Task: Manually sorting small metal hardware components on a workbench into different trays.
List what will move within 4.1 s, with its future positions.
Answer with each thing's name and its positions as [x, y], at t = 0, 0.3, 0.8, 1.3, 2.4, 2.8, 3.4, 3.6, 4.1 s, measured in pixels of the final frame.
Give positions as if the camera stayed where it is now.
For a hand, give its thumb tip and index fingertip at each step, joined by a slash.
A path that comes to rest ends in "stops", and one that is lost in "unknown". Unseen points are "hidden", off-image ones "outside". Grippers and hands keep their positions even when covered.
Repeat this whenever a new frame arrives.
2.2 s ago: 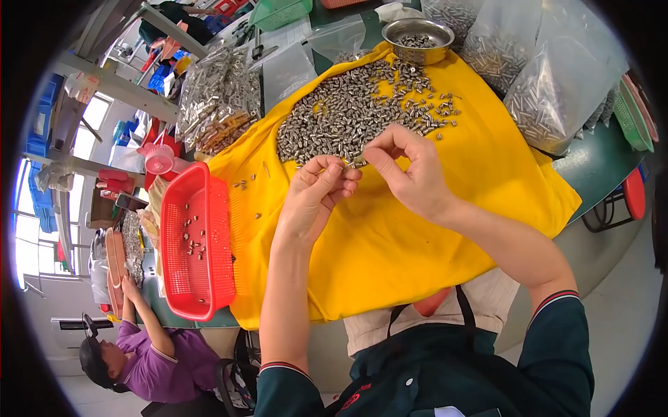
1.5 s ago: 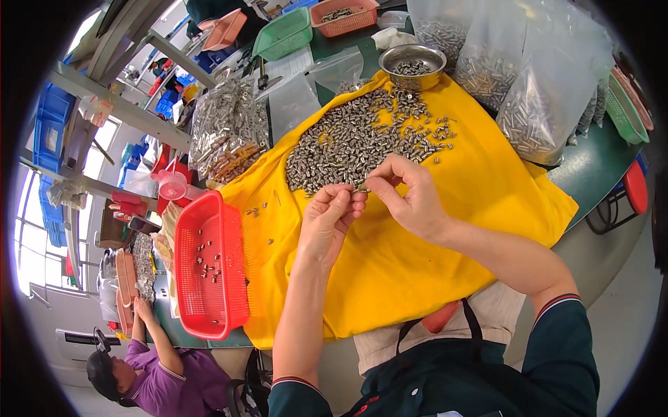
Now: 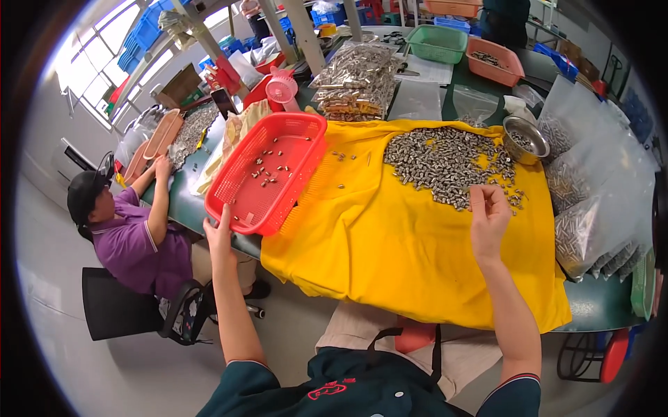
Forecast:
red plastic basket: [265, 172] [255, 178] [301, 85] [368, 5] outside [213, 130] [249, 171] [269, 172] [269, 172]
left hand: [222, 206]/[212, 212] [215, 220]/[214, 200] [207, 117]/[217, 96] outside unknown
right hand: [471, 189]/[470, 195] [468, 188]/[467, 194] [474, 182]/[474, 189] [462, 184]/[464, 191] [441, 202]/[450, 209] [451, 189]/[455, 195] [480, 178]/[479, 185] [490, 177]/[489, 182] [475, 185]/[476, 190]

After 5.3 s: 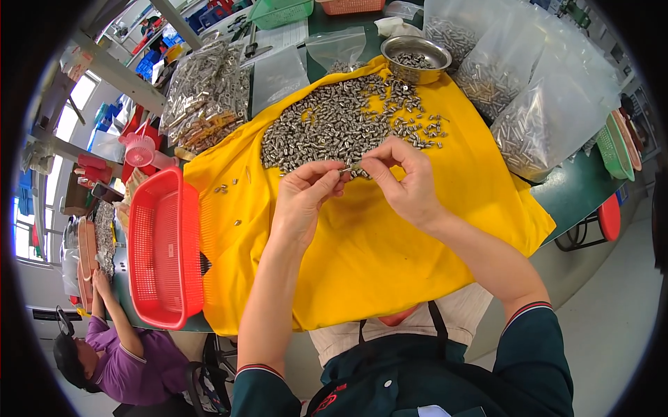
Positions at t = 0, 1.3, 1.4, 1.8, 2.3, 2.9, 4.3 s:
thin metal pin tool: [353, 165] [373, 146] [369, 149] [364, 159] [355, 165] [363, 156] [370, 146]
small metal part: [343, 170] [321, 171] hidden hidden hidden hidden hidden
left hand: [332, 172]/[339, 164] [313, 164]/[318, 161] [328, 173]/[330, 171] [341, 177]/[338, 178] [329, 172]/[336, 169] [327, 168]/[338, 163] [342, 180]/[341, 171]
right hand: [364, 164]/[368, 165] [381, 142]/[381, 149] [378, 144]/[380, 152] [373, 151]/[377, 155] [363, 164]/[370, 165] [373, 151]/[378, 154] [377, 142]/[379, 150]

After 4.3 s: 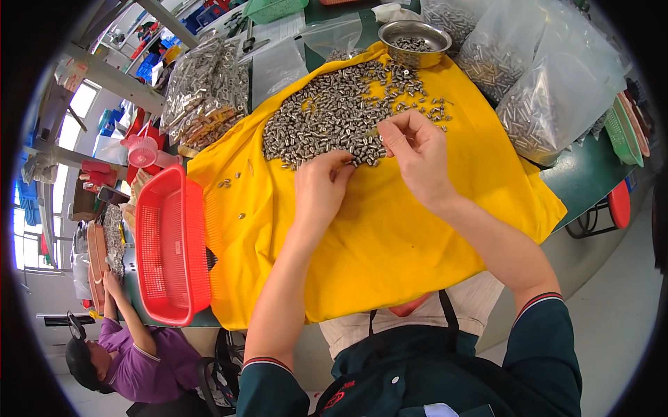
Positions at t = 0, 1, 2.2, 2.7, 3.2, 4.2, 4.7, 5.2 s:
thin metal pin tool: [372, 131] [357, 154] [356, 154] [367, 138] [358, 151] [360, 150] [354, 157] [374, 132]
left hand: [346, 168]/[344, 159] [332, 160]/[339, 160] [331, 157]/[334, 163] [332, 160]/[330, 163] [329, 159]/[333, 162] [327, 152]/[337, 153] [328, 153]/[334, 159] [306, 146]/[310, 148]
right hand: [378, 127]/[381, 135] [364, 149]/[370, 153] [365, 151]/[369, 152] [376, 132]/[378, 138] [367, 144]/[372, 147] [369, 144]/[376, 147] [364, 152]/[372, 154] [380, 128]/[381, 134]

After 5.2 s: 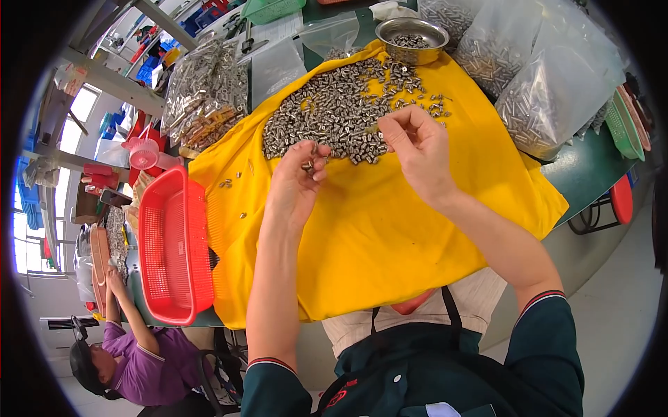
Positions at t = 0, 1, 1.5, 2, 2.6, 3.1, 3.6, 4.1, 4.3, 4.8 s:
thin metal pin tool: [372, 128] [355, 147] [356, 145] [356, 147] [356, 151] [363, 137] [356, 146] [356, 149] [354, 152] [357, 146]
left hand: [305, 144]/[309, 146] [330, 155]/[336, 151] [332, 158]/[336, 153] [328, 151]/[335, 150] [330, 156]/[335, 156] [316, 159]/[311, 158] [326, 154]/[326, 153] [329, 156]/[333, 151] stops
right hand: [378, 124]/[379, 131] [363, 141]/[370, 145] [366, 139]/[371, 142] [365, 143]/[370, 145] [363, 144]/[367, 148] [370, 133]/[373, 138] [366, 142]/[370, 144] stops

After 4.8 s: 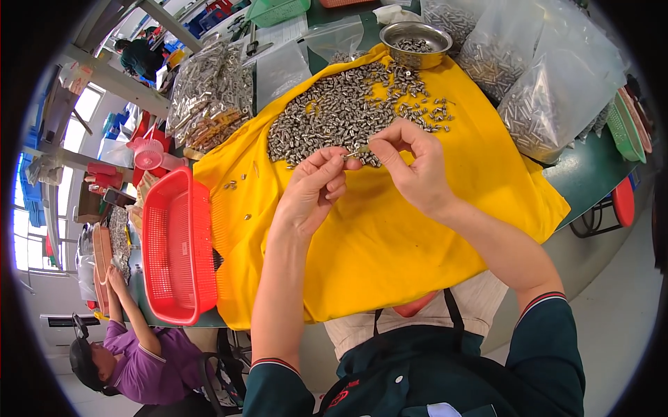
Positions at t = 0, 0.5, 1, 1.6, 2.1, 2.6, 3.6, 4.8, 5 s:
thin metal pin tool: [361, 149] [359, 154] [363, 147] [377, 133] [364, 148] [358, 154] [359, 154] [356, 157] [363, 148]
left hand: [334, 156]/[341, 153] [335, 159]/[339, 156] [335, 154]/[338, 152] [317, 161]/[312, 167] [328, 161]/[325, 167] [332, 162]/[333, 165] [331, 155]/[335, 160] [330, 156]/[336, 158] [328, 153]/[336, 155]
right hand: [371, 145]/[376, 148] [366, 150]/[373, 152] [372, 141]/[374, 145] [382, 126]/[384, 135] [371, 140]/[376, 145] [367, 149]/[372, 152] [366, 150]/[373, 151] [367, 153]/[374, 154] [374, 146]/[378, 148]

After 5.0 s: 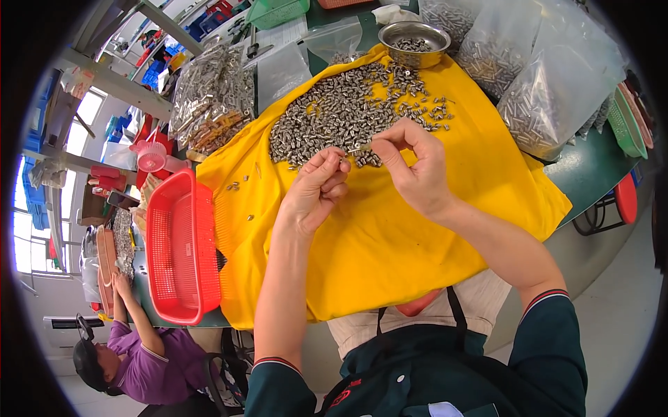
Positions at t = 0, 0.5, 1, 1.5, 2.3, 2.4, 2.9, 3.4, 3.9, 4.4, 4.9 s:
thin metal pin tool: [363, 147] [368, 141] [379, 130] [349, 204] [365, 152] [365, 151] [366, 150] [361, 157] [360, 161] [362, 151] [358, 158]
left hand: [329, 153]/[337, 154] [333, 153]/[331, 161] [333, 161]/[325, 166] [324, 151]/[335, 166] [320, 168]/[315, 170] [314, 164]/[309, 164] [334, 161]/[331, 159] [340, 167]/[340, 161] [339, 170]/[340, 162] [331, 158]/[342, 155] [335, 160]/[339, 162]
right hand: [374, 145]/[378, 147] [375, 139]/[382, 140] [383, 127]/[387, 129] [358, 194]/[373, 192] [371, 149]/[381, 152] [372, 148]/[382, 152] [372, 146]/[382, 149] [370, 150]/[379, 153] [367, 155]/[375, 157] [371, 143]/[378, 147] [366, 152]/[372, 154]

